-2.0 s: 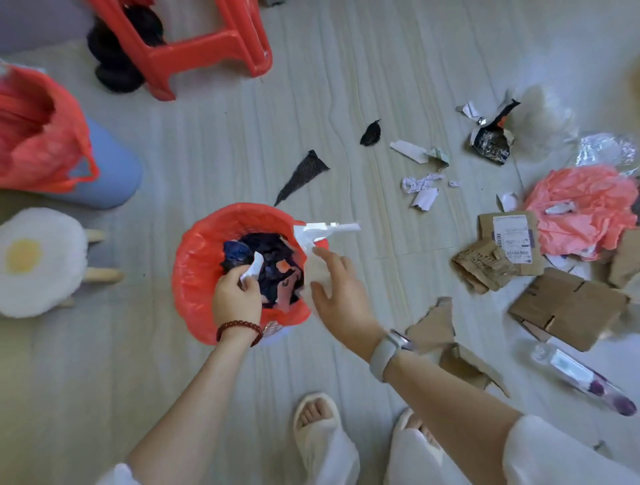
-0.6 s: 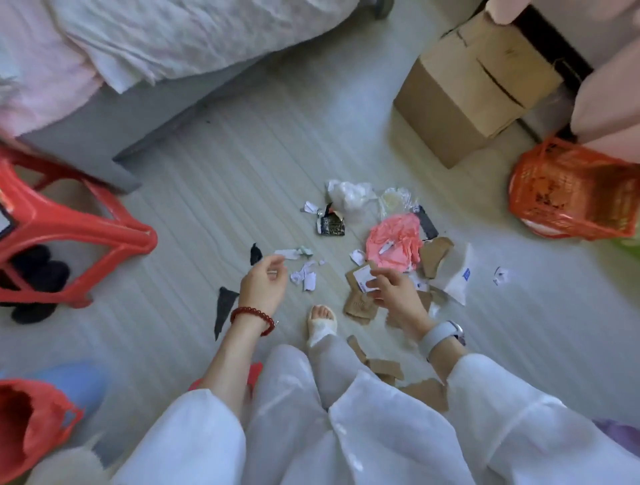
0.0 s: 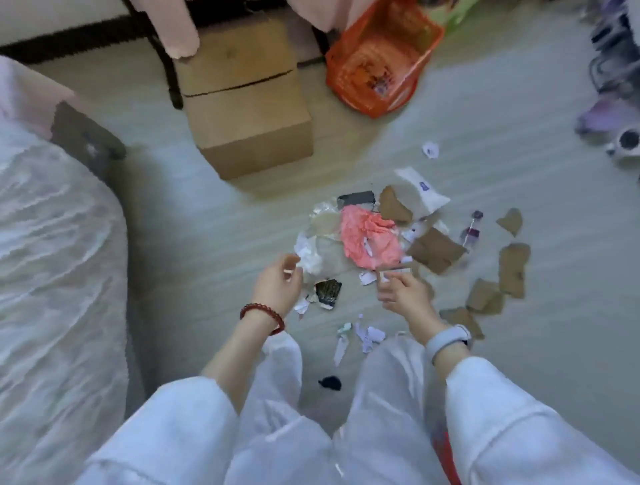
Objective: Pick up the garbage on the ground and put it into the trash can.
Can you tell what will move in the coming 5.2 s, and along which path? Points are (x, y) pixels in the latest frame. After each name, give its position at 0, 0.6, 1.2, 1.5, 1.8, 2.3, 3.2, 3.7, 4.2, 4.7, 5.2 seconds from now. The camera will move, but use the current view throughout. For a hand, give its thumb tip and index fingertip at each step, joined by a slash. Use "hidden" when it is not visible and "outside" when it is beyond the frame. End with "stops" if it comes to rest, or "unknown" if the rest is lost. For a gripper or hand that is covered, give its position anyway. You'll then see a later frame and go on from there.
trash can with red liner: (445, 455) (445, 455) (445, 455) (445, 455) (445, 455) (445, 455) (445, 455) (445, 455) (486, 466) (458, 374) (448, 363)
triangular black plastic scrap: (379, 432) (379, 432) (379, 432) (379, 432) (387, 410) hidden hidden outside (472, 372) stops
small black plastic scrap: (330, 383) (330, 383) (330, 383) (330, 383) (330, 383) (330, 383) (362, 377) outside hidden hidden hidden
crumpled white paper scraps: (371, 338) (371, 338) (371, 338) (371, 338) (368, 339) (347, 341) (350, 338) (503, 438) (454, 356) stops
long white paper strip: (341, 349) (341, 349) (341, 349) (341, 349) (341, 349) (341, 349) (356, 352) (514, 461) (467, 374) stops
left hand: (297, 265)/(299, 256) (369, 404)/(375, 393) (357, 371)/(367, 361) (365, 351)/(382, 336) (365, 343)/(373, 341) (343, 347)/(358, 352) (350, 342)/(362, 353) (484, 446)/(502, 453) (466, 465)/(477, 457) (429, 379)/(428, 361) (355, 296)/(363, 288)
right hand: (392, 280)/(382, 276) outside/(395, 475) (363, 432)/(368, 429) (366, 414)/(389, 422) (372, 410)/(389, 404) (331, 395)/(329, 390) (361, 387)/(363, 383) outside outside (456, 415)/(476, 430) (359, 334)/(361, 324)

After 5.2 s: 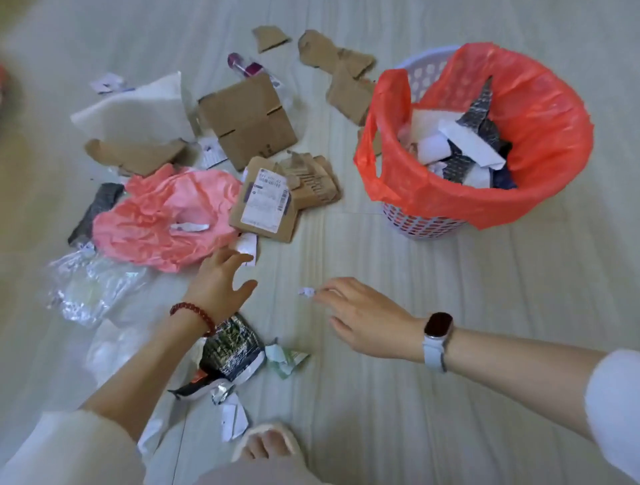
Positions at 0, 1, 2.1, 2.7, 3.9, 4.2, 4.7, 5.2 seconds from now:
green and white paper scrap: (285, 359) (287, 246) (513, 133) stops
black snack wrapper: (228, 352) (241, 290) (467, 106) stops
small torn white paper: (233, 418) (233, 418) (233, 418) hidden (383, 44) (471, 83) hidden hidden
translucent white plastic bag: (118, 355) (118, 355) (118, 355) (141, 382) (289, 72) (413, 37) (357, 128) (382, 113)
left hand: (254, 281)/(250, 256) (229, 255)/(222, 254) (202, 226)/(182, 195) (167, 377)/(156, 337) (283, 75)/(277, 13) (389, 33)/outside (367, 14)/(360, 20) (394, 125)/outside
right hand: (331, 309)/(317, 293) (292, 251)/(284, 246) (256, 193)/(246, 195) (272, 379)/(254, 382) (366, 35)/(366, 40) (482, 46)/(477, 49) (330, 106)/(333, 5) (342, 100)/(330, 100)

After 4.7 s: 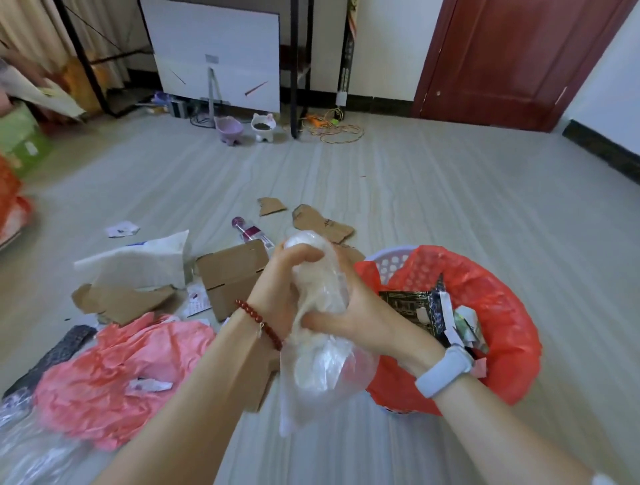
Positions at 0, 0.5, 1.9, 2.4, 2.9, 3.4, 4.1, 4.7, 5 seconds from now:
translucent white plastic bag: (320, 335) (341, 321) (389, 327) (397, 332) (398, 312) stops
pink plastic mailer bag: (125, 378) (125, 378) (125, 378) (125, 378) (125, 378) (132, 378) (196, 421) (194, 416) (222, 424)
torn white paper scrap: (203, 419) (203, 419) (203, 419) (203, 419) (203, 419) (212, 425) (250, 364) (235, 376) (228, 381)
left hand: (329, 256)/(327, 247) (353, 333)/(348, 249) (373, 323)/(359, 280) (366, 312)/(357, 279) (189, 365)/(180, 339) (152, 427)/(160, 387) outside/(193, 464) (190, 452)/(140, 383) (206, 426)/(187, 370)
right hand: (296, 318)/(305, 245) (310, 304)/(301, 299) (377, 342)/(377, 312) (380, 308)/(377, 305) (238, 351)/(230, 342) (227, 472)/(224, 431) (259, 365)/(259, 362) (220, 453)/(201, 448) (261, 393)/(252, 393)

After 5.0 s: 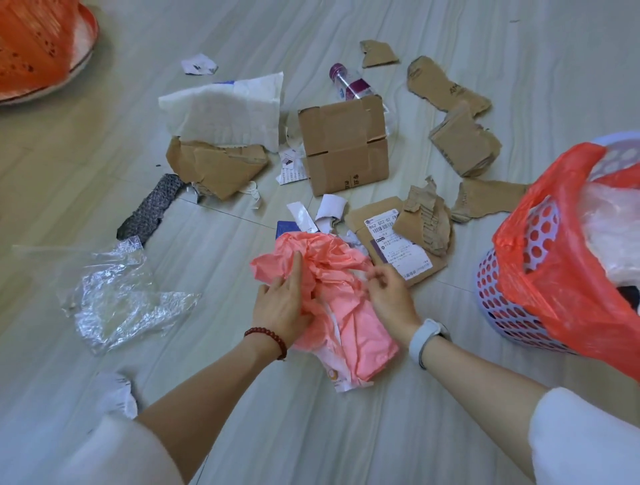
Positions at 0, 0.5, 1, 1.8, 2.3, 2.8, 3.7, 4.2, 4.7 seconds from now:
pink plastic mailer bag: (328, 305) (327, 345) (320, 346) (291, 324) (258, 321) (283, 331) (274, 320) (358, 200) outside
torn white paper scrap: (365, 273) (351, 283) (351, 283) (341, 293) (318, 353) (337, 352) hidden hidden hidden
white paper with gold print: (345, 383) (345, 383) (345, 383) (345, 383) (345, 383) (337, 387) (354, 383) (504, 251) outside
left hand: (308, 302)/(291, 244) (290, 324)/(315, 270) (302, 312)/(306, 289) (286, 360)/(285, 313) (239, 362)/(241, 315) (311, 374)/(275, 307) (267, 321)/(281, 283) (358, 208)/(345, 141) outside
right hand: (367, 284)/(360, 282) (330, 311)/(318, 287) (337, 402)/(325, 325) (334, 321)/(326, 294) (317, 407)/(314, 330) (340, 374)/(339, 358) (352, 384)/(353, 367) (492, 235)/(510, 230) outside

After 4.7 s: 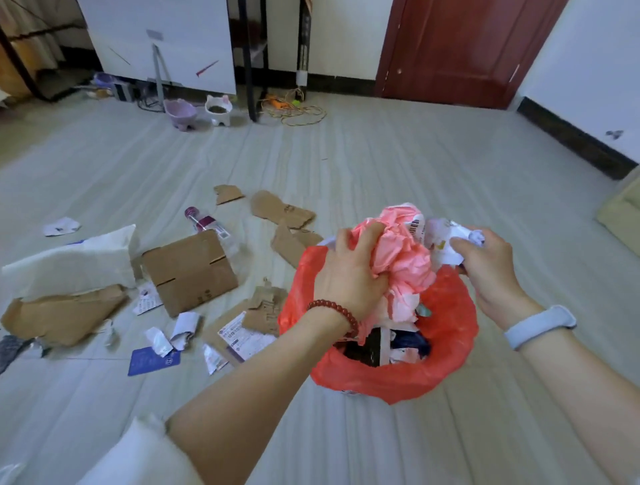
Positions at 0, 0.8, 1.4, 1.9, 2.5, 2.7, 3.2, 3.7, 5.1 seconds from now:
pink plastic mailer bag: (396, 258) (354, 313) (364, 315) (299, 302) hidden hidden hidden hidden hidden
white paper with gold print: (450, 241) (358, 313) (359, 306) (316, 318) hidden hidden hidden hidden hidden
left hand: (385, 273)/(384, 225) (309, 297)/(299, 261) (291, 270)/(285, 249) (21, 262)/(39, 249) outside outside outside outside outside
right hand: (449, 242)/(452, 239) (343, 357)/(328, 306) (345, 327)/(331, 290) (97, 297)/(106, 296) outside outside outside outside (51, 443)/(53, 422)

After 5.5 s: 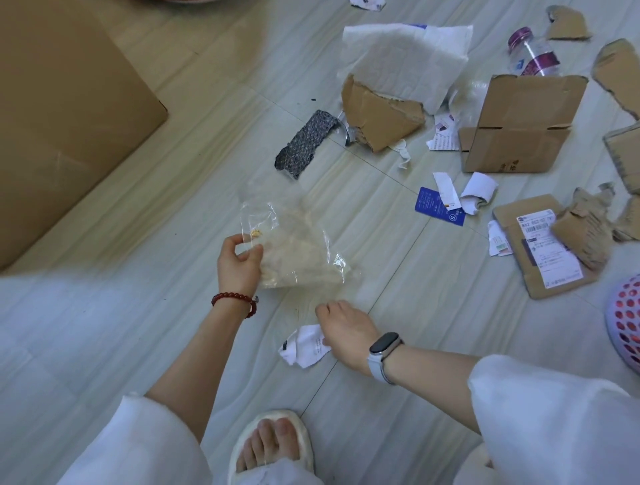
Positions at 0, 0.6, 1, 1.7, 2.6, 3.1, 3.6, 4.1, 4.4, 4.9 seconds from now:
clear plastic bag: (290, 245) (336, 287) (349, 267) (358, 213) (448, 252) (468, 298) (459, 293) (451, 292) (440, 291) (464, 318)
crumpled white receipt: (305, 345) (330, 262) (345, 255) (378, 223) (465, 268) hidden hidden hidden hidden hidden
blue card: (440, 206) (440, 206) (440, 206) (440, 206) (440, 206) (440, 206) (437, 220) (435, 222) (436, 213) (491, 207)
short white paper strip: (446, 190) (446, 190) (446, 190) (446, 190) (446, 190) (430, 198) (422, 222) (421, 228) (418, 217) (476, 213)
small white printed wrapper: (498, 239) (498, 239) (498, 239) (498, 239) (498, 239) (493, 235) (451, 254) (443, 259) (438, 262) hidden
left hand: (257, 245)/(253, 236) (326, 234)/(332, 225) (324, 241)/(329, 230) (368, 225)/(352, 195) (405, 215)/(404, 191) (429, 225)/(438, 205) (423, 220)/(429, 200) (422, 223)/(423, 201) (422, 211)/(418, 209) (480, 207)/(475, 199)
right hand: (338, 327)/(323, 312) (346, 245)/(361, 240) (345, 230)/(358, 235) (380, 206)/(371, 203) (447, 235)/(448, 235) (464, 264)/(465, 263) (450, 267)/(453, 269) (453, 269)/(450, 266) (450, 275)/(440, 266) (466, 324)/(467, 308)

